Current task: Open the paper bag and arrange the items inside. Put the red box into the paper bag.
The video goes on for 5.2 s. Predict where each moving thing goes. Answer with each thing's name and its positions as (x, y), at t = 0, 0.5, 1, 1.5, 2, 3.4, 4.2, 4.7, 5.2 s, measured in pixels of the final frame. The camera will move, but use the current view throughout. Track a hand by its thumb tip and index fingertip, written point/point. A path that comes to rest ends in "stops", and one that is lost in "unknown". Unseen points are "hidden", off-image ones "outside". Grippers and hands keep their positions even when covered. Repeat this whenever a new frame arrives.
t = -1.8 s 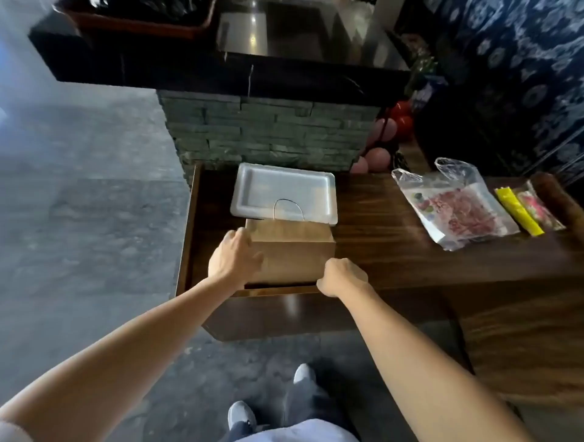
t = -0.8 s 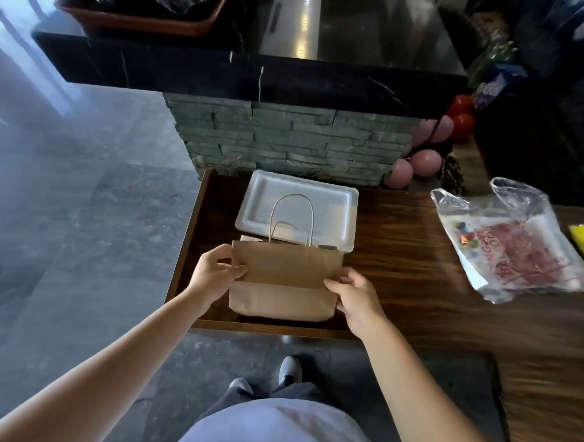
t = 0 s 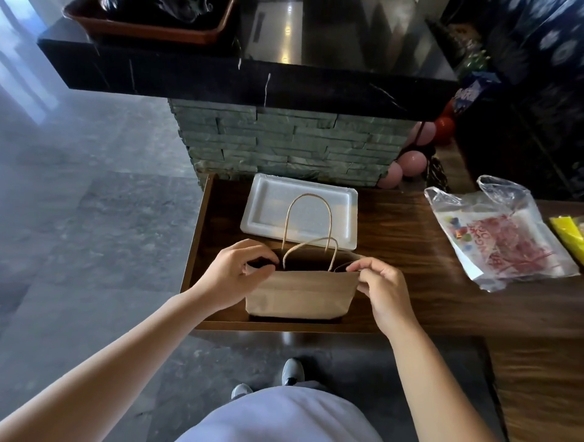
brown paper bag: (301, 286) (307, 289) (307, 270) (308, 275) (310, 280) (294, 266) (293, 254) (294, 247) (290, 250)
red box: hidden hidden (277, 271) (277, 271) (277, 271) (277, 271) (277, 271) (277, 271) (262, 269)
left hand: (269, 267)/(280, 260) (277, 287)/(283, 283) (267, 321)/(286, 315) (251, 304)/(249, 304) (246, 298)/(246, 299) (227, 277)/(225, 273) (237, 266)/(235, 260) (239, 254)/(233, 248) (236, 272)/(233, 264)
right hand: (360, 275)/(345, 273) (307, 268)/(294, 270) (305, 312)/(278, 241) (308, 316)/(286, 243) (323, 323)/(295, 282) (308, 305)/(299, 285) (307, 287)/(292, 258) (301, 265)/(297, 251) (275, 257)/(273, 252)

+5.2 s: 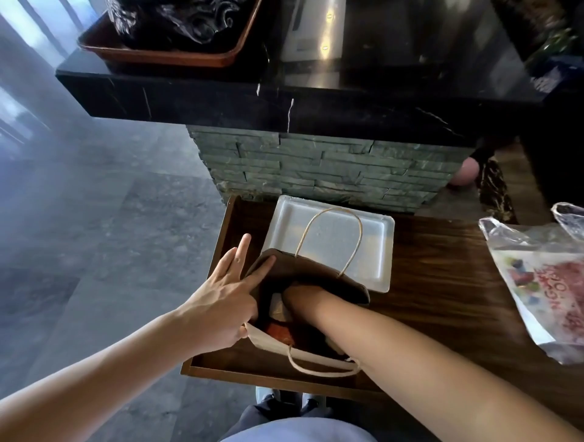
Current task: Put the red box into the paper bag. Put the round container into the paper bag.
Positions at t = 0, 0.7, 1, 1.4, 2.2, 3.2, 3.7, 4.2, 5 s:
red box: (279, 308) (294, 294) (288, 305) (289, 295) (281, 300) (292, 295) (289, 306) (281, 308) (271, 309)
left hand: (243, 335)/(240, 327) (251, 336)/(249, 326) (247, 338)/(245, 328) (246, 340)/(242, 333) (254, 338)/(250, 327) (250, 348)/(249, 339) (251, 348)/(245, 340) stops
right hand: (292, 305)/(291, 295) (303, 298)/(306, 277) (292, 325)/(291, 294) (281, 312)/(292, 285) (293, 325)/(294, 324) (312, 304)/(302, 272) (319, 304)/(320, 299) (306, 322)/(299, 293) (271, 338)/(271, 288)

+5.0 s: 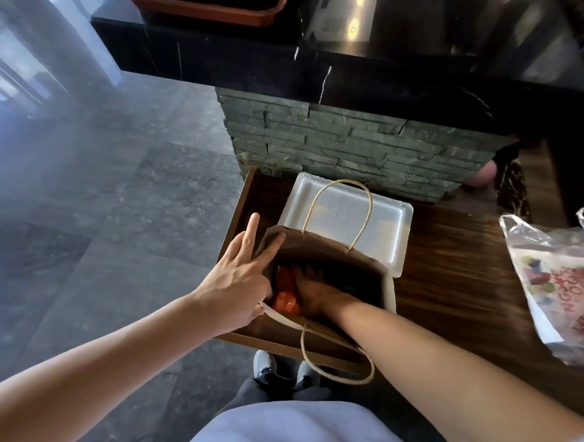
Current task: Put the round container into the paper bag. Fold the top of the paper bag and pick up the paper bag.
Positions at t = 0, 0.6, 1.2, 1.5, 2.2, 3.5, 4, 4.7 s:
brown paper bag: (324, 290) (331, 295) (331, 289) (329, 291) (332, 291) (337, 296) stops
red box: (286, 279) (291, 283) (303, 282) (298, 282) (304, 288) stops
red box: (287, 303) (302, 303) (303, 303) (296, 303) (304, 307) stops
round container with tan lid: hidden (340, 322) hidden hidden hidden (351, 308) (353, 317) (356, 312)
left hand: (262, 313)/(258, 303) (265, 318)/(266, 306) (262, 317)/(261, 306) (266, 313)/(265, 303) (261, 319)/(262, 308) (263, 326)/(262, 316) (263, 328)/(259, 321) (270, 333)/(293, 270)
right hand: (281, 307)/(285, 261) (301, 293)/(298, 283) (300, 303)/(311, 271) (297, 308)/(311, 282) (340, 282)/(338, 283) (356, 287)/(351, 283) (347, 288)/(344, 281) (390, 369)/(404, 317)

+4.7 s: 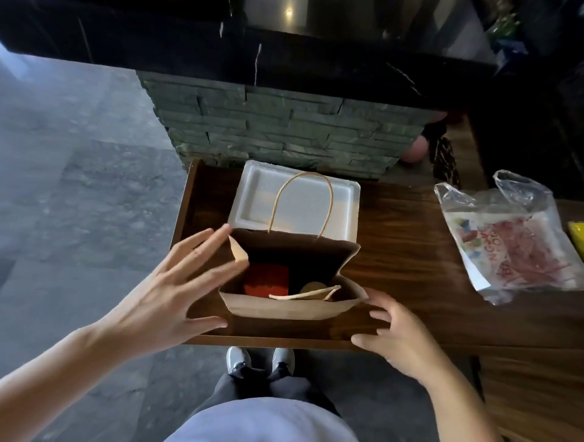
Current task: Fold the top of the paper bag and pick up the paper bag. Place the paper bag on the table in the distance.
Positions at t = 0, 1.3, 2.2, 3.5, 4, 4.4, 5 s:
brown paper bag: (292, 279) (281, 299) (277, 302) (97, 374) hidden hidden hidden
left hand: (228, 327)/(244, 259) (248, 282)/(232, 261) (241, 311)/(249, 283) (67, 405)/(27, 351) unknown
right hand: (351, 338)/(359, 288) (325, 288)/(337, 268) (309, 316)/(310, 291) (165, 336)/(143, 296) outside unknown

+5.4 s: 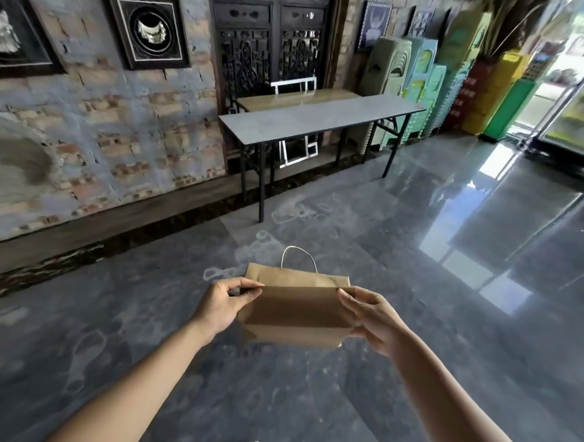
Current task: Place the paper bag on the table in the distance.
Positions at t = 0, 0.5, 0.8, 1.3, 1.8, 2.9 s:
brown paper bag: (296, 306) (314, 179) (316, 141) (318, 108) (308, 95) (303, 105)
left hand: (261, 294)/(263, 289) (296, 168)/(296, 166) (301, 132)/(301, 130) (305, 104)/(306, 101) (298, 92)/(297, 90) (294, 109)/(293, 104)
right hand: (336, 294)/(330, 295) (339, 173)/(336, 174) (336, 134)/(333, 136) (331, 101)/(330, 102) (317, 88)/(316, 90) (312, 105)/(312, 101)

